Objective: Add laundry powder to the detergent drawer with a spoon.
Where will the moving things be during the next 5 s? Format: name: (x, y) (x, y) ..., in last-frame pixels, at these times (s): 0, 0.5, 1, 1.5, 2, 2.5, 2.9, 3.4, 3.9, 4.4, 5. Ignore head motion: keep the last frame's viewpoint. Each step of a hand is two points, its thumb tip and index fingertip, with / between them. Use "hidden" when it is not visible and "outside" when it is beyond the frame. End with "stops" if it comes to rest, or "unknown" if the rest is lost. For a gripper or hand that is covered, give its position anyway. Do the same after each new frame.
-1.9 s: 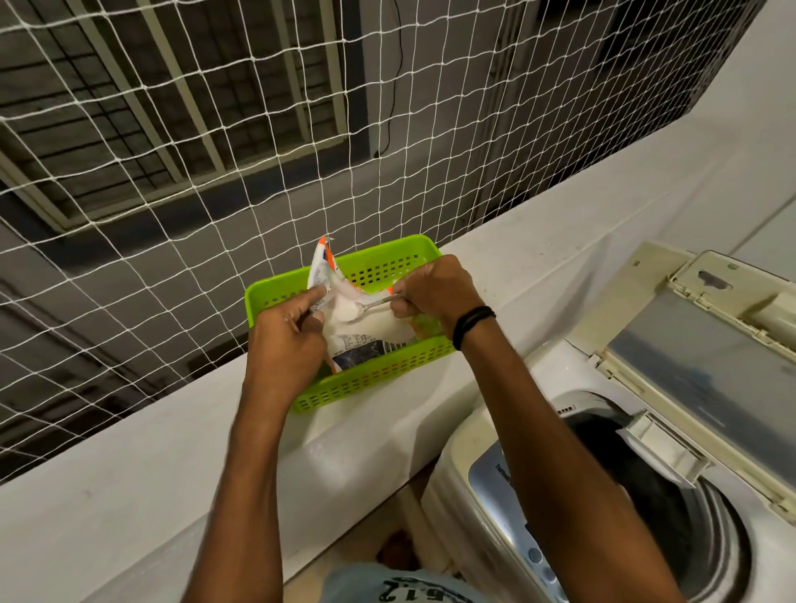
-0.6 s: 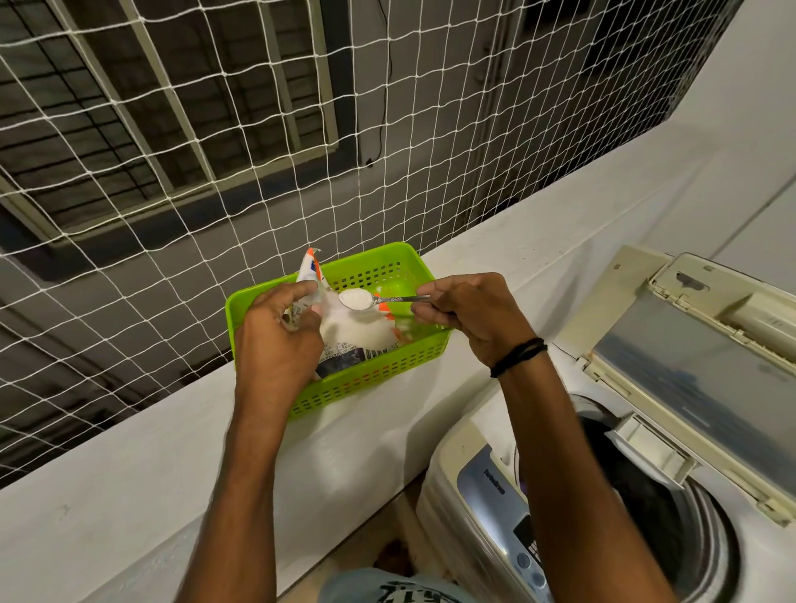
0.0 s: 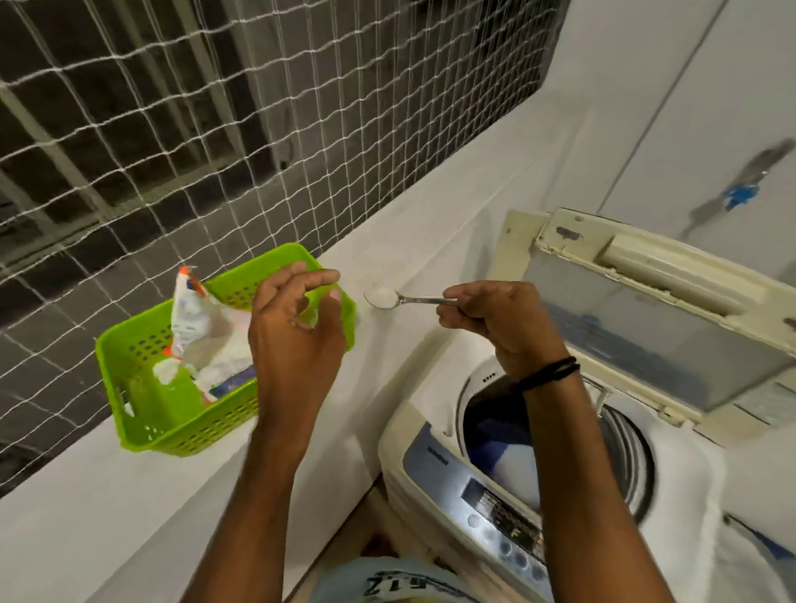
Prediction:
metal spoon: (410, 300) (576, 366) (610, 399) (600, 402) (605, 394) (544, 332) (420, 275) (281, 306) (243, 334) (244, 336) (281, 313)
white laundry powder bag: (214, 348) (214, 348) (214, 348) (214, 348) (214, 348) (214, 348) (214, 348) (214, 348) (264, 345) stops
left hand: (328, 292)/(332, 275) (501, 348)/(511, 339) (559, 397)/(559, 379) (556, 405)/(555, 377) (551, 382)/(545, 357) (492, 314)/(492, 291) (352, 272)/(355, 245) (188, 322)/(174, 313) (185, 325)/(191, 332) (187, 323)/(191, 329) (185, 293)/(173, 282)
right hand: (462, 305)/(451, 301) (611, 391)/(605, 381) (619, 420)/(621, 412) (610, 430)/(611, 404) (621, 420)/(610, 409) (564, 355)/(557, 346) (462, 296)/(448, 288) (309, 292)/(301, 291) (276, 317)/(268, 323) (282, 317)/(270, 310) (331, 300)/(317, 305)

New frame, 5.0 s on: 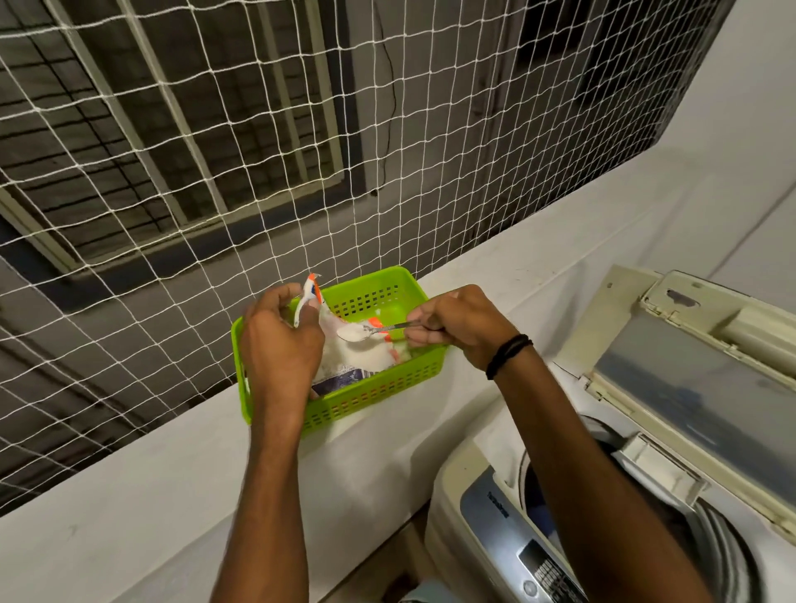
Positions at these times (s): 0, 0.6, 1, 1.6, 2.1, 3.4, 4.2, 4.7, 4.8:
metal spoon: (383, 328) (513, 325) (689, 408) (697, 489) (695, 488) (588, 328) (376, 333) (350, 331) (342, 338)
left hand: (310, 296)/(301, 286) (447, 277)/(450, 265) (589, 358)/(597, 349) (632, 452)/(640, 454) (638, 463)/(642, 464) (518, 288)/(513, 260) (299, 324)/(288, 307) (298, 332)/(299, 337) (296, 333)/(298, 334)
right hand: (429, 324)/(416, 326) (578, 345)/(554, 337) (749, 449)/(734, 434) (711, 515)/(704, 502) (698, 525)/(708, 498) (629, 369)/(612, 357) (402, 315)/(401, 321) (376, 325)/(373, 330) (371, 328)/(366, 334)

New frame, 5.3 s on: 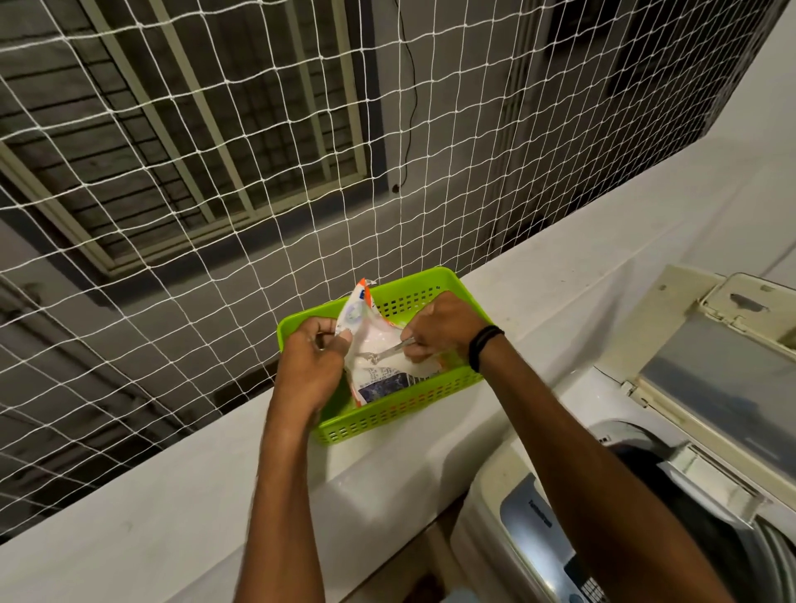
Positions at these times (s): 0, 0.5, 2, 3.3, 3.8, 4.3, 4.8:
metal spoon: (389, 352) (397, 343) (510, 327) outside (760, 509) (738, 499) (748, 500)
white laundry powder bag: (383, 358) (385, 359) (424, 347) stops
left hand: (348, 331)/(349, 331) (350, 333)/(350, 331) (450, 271)/(449, 260) (679, 431)/(679, 425) (677, 481)/(682, 482) (683, 480)/(689, 481) (683, 473)/(688, 474)
right hand: (417, 336)/(410, 339) (437, 331)/(429, 339) (585, 348)/(562, 339) outside (776, 554)/(771, 520) (749, 547)/(750, 516) (769, 544)/(764, 519)

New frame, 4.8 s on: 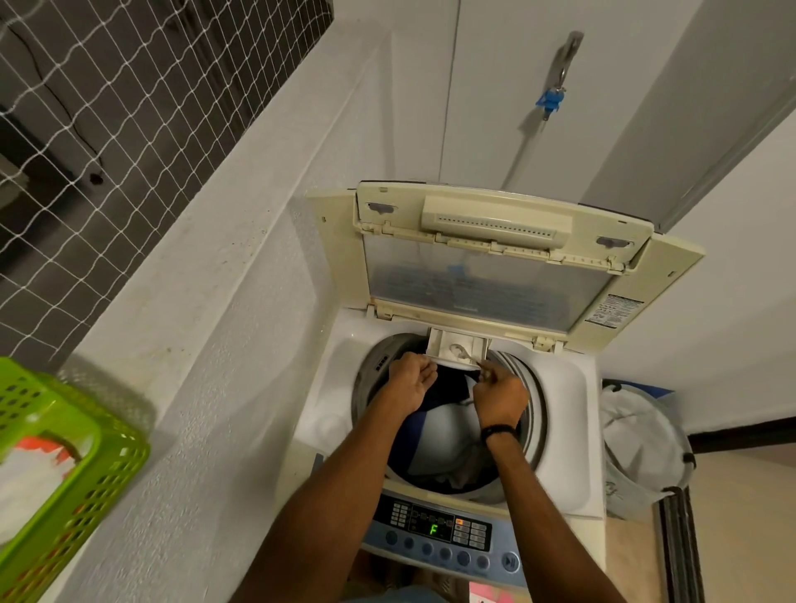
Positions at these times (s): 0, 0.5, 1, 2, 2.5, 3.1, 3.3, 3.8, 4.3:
metal spoon: (469, 358) (392, 334) outside outside outside outside outside (77, 453) (429, 353)
white laundry powder bag: (25, 482) (25, 482) (25, 482) outside (0, 523) (8, 515) (1, 519) outside outside
left hand: (428, 363)/(433, 360) (351, 350)/(351, 331) outside outside outside outside outside outside (338, 363)/(336, 343)
right hand: (489, 383)/(482, 365) (424, 361)/(417, 348) (140, 410)/(108, 411) outside outside/(19, 442) (0, 461)/outside (27, 453)/outside (228, 391)/(193, 389) (472, 367)/(465, 374)

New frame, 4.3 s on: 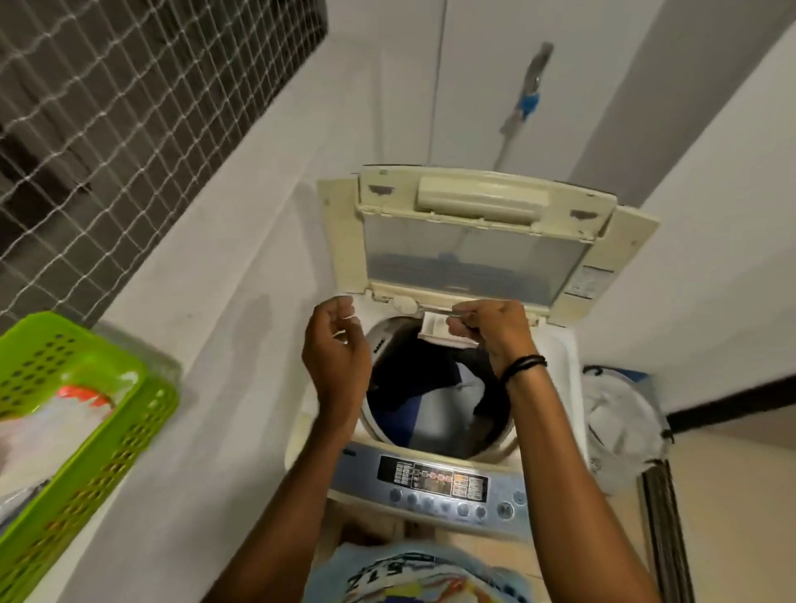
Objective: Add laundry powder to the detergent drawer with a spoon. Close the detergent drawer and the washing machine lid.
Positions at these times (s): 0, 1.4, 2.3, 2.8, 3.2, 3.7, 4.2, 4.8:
metal spoon: (429, 311) (457, 327) (81, 340) (51, 444) (49, 446) (100, 410) stops
left hand: (350, 319)/(348, 301) (414, 326)/(419, 321) outside outside outside outside (368, 363)/(370, 355) (433, 342)/(430, 352)
right hand: (468, 326)/(461, 333) (476, 347)/(469, 333) (151, 322)/(130, 325) (72, 400)/(87, 391) (53, 389)/(87, 388) (154, 325)/(138, 328) (437, 361)/(431, 364) (469, 346)/(467, 353)

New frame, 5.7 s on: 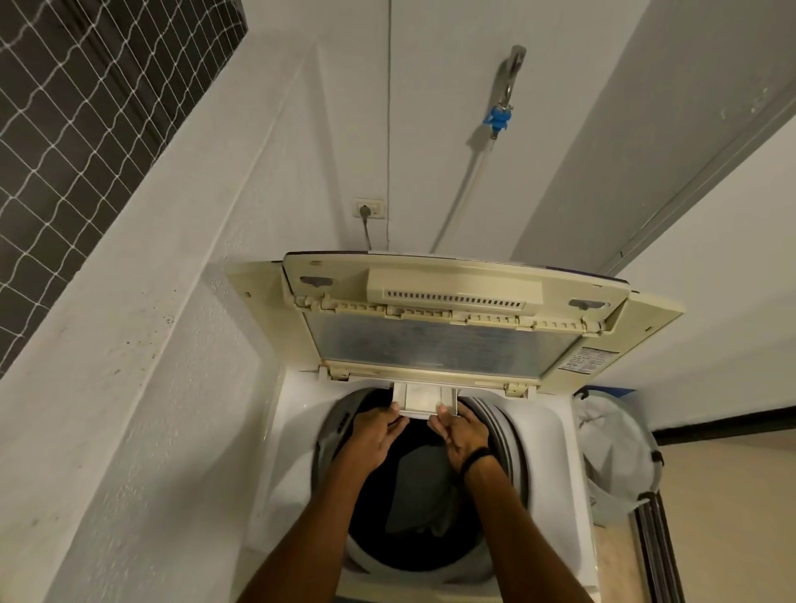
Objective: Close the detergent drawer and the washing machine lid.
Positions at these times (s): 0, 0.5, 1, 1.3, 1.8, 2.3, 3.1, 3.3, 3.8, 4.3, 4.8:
folding washing machine lid: (442, 326) (442, 326) (442, 326) (442, 326) (442, 326) (442, 326) (442, 326) (442, 326) (442, 326) (439, 325) (433, 407)
left hand: (401, 408)/(403, 409) (402, 390)/(404, 389) (401, 389)/(401, 389) (402, 388)/(401, 388) (401, 387)/(403, 387) (400, 387)/(404, 389) (405, 388)/(401, 387) (401, 392)/(397, 391) (373, 346)/(354, 317) (432, 311)/(404, 278) (422, 565)/(388, 526)
right hand: (436, 410)/(446, 405) (440, 396)/(446, 404) (438, 399)/(438, 397) (438, 399)/(435, 397) (437, 395)/(437, 393) (453, 394)/(450, 389) (446, 406)/(448, 395) (449, 414)/(454, 399) (476, 371)/(479, 359) (462, 328)/(490, 294) (436, 563)/(472, 532)

